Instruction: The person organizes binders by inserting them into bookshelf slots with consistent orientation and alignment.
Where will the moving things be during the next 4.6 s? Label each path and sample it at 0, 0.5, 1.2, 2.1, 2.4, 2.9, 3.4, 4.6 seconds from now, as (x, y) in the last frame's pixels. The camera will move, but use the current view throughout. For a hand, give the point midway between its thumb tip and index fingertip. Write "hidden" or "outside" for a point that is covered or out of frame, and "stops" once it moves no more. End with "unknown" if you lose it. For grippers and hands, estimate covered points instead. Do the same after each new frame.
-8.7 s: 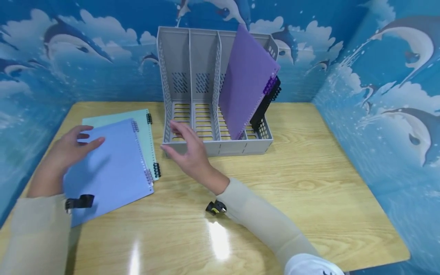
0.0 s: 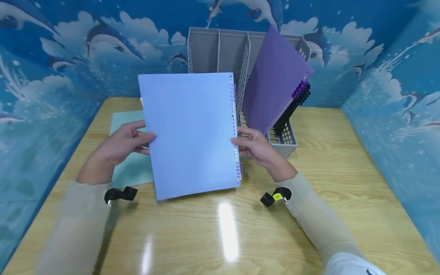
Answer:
light blue spiral binder: (192, 135) (205, 129) (211, 132) (221, 139) (225, 140) (235, 130) (242, 123) (255, 108)
left hand: (157, 128) (169, 124) (175, 124) (183, 129) (182, 126) (180, 119) (188, 125) (192, 127)
right hand: (231, 135) (243, 132) (245, 125) (250, 132) (254, 133) (264, 128) (271, 124) (283, 112)

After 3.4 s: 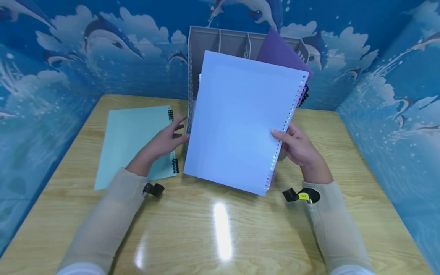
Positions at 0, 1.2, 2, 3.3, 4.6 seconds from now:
light blue spiral binder: (242, 123) (255, 108) (269, 96) (303, 80) (320, 73)
right hand: (271, 124) (282, 113) (295, 110) (319, 102) (331, 100)

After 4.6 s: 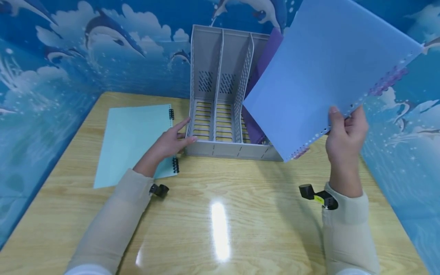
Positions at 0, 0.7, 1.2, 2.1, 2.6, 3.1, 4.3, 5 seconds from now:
light blue spiral binder: (324, 75) (321, 75) (305, 76) (292, 74) (291, 73) (289, 77) (278, 77) (270, 82)
right hand: (335, 102) (332, 108) (316, 106) (302, 103) (301, 102) (300, 100) (292, 91) (280, 96)

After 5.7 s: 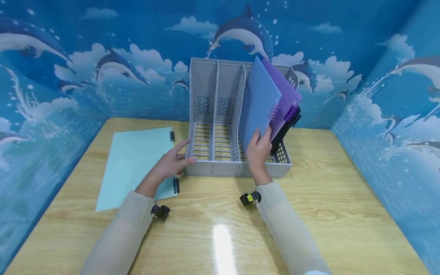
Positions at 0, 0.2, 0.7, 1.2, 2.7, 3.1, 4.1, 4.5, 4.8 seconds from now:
right hand: (262, 124) (260, 126) (259, 126) (258, 128) (268, 132) (266, 135) (221, 144) (201, 149) (187, 154)

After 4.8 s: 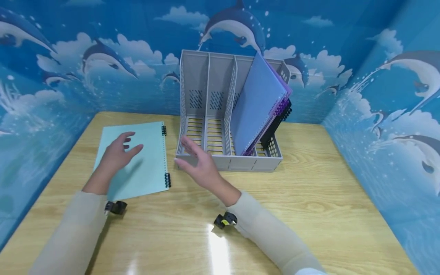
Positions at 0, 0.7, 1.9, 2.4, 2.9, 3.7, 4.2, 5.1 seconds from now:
mint green spiral binder: (131, 160) (131, 160) (130, 160) (128, 161) (129, 162) (129, 161) (126, 158) (125, 150)
left hand: (137, 138) (117, 140) (100, 145) (101, 146) (98, 148) (94, 148) unknown
right hand: (178, 149) (162, 163) (162, 162) (159, 164) (160, 165) (160, 165) (158, 162) (156, 160)

